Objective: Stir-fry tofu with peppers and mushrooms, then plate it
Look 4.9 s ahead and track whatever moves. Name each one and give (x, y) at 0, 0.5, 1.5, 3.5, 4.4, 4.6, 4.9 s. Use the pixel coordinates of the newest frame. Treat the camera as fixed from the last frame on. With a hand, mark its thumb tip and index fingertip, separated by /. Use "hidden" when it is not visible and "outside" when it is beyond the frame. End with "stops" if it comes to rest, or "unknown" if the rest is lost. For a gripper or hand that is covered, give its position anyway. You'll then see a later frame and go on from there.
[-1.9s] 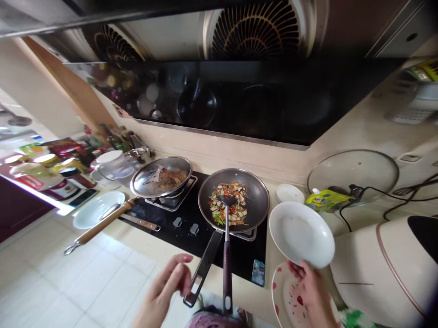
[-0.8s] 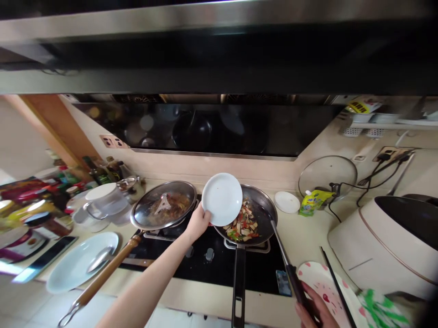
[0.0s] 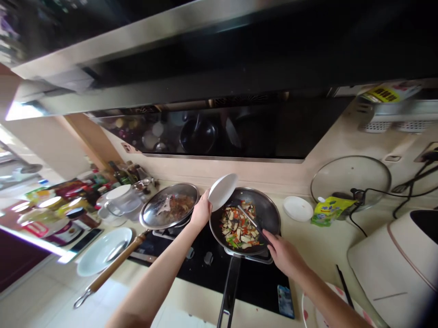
white serving plate: (222, 191) (223, 194) (217, 197) (209, 208) (204, 207) stops
black-handled spatula: (259, 228) (287, 247) (265, 237) (259, 237) stops
pair of black chopsticks: (344, 286) (344, 286) (344, 286) (340, 285) (318, 272) (298, 267) (250, 242)
left hand: (210, 203)/(212, 188) (209, 206)/(211, 193) (205, 210)/(206, 195) (198, 223)/(199, 209) (193, 225)/(191, 209) stops
right hand: (271, 243)/(262, 230) (324, 270)/(308, 253) (296, 258)/(284, 244) (357, 297)/(357, 295) (318, 269)/(323, 267) (289, 263)/(290, 259) (250, 242)/(248, 241)

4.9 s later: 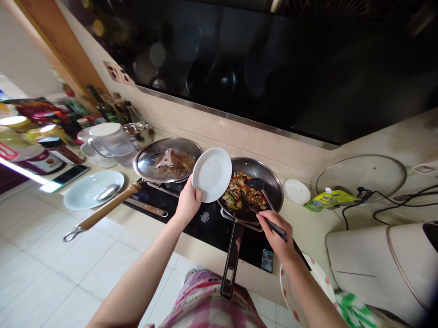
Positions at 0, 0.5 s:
right hand: (262, 218)/(259, 216) (253, 209)/(251, 212)

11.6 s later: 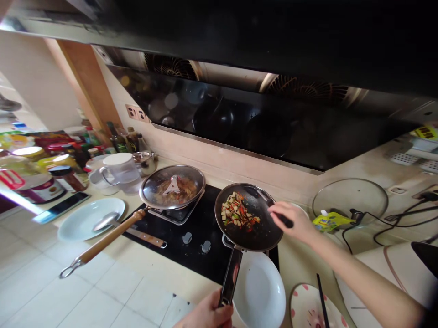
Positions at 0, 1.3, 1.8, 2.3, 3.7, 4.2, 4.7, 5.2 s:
white serving plate: (259, 290) hidden hidden (186, 258) (245, 204) (244, 204) (213, 214) (192, 226)
black-handled spatula: (272, 209) (273, 212) (276, 223) (278, 231) (296, 234) (302, 230) (302, 211) (300, 228)
dark frying pan with black handle: (248, 217) (268, 219) stops

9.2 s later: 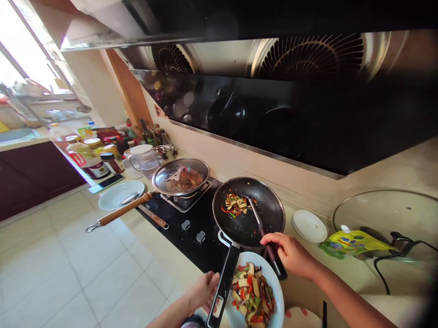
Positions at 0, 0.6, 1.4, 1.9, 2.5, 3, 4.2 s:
black-handled spatula: (263, 233) (263, 230) (271, 236) outside outside outside outside
dark frying pan with black handle: (248, 212) (238, 205) (236, 211) (232, 231) (250, 257) (262, 261) (265, 258)
left hand: (225, 269)/(225, 280) (220, 252)/(210, 261) (203, 262)/(198, 263) (196, 309)/(191, 300) outside/(191, 323) outside/(200, 321) outside/(205, 318)
right hand: (273, 249)/(262, 247) (277, 251)/(270, 233) (280, 266)/(279, 248) outside outside outside outside

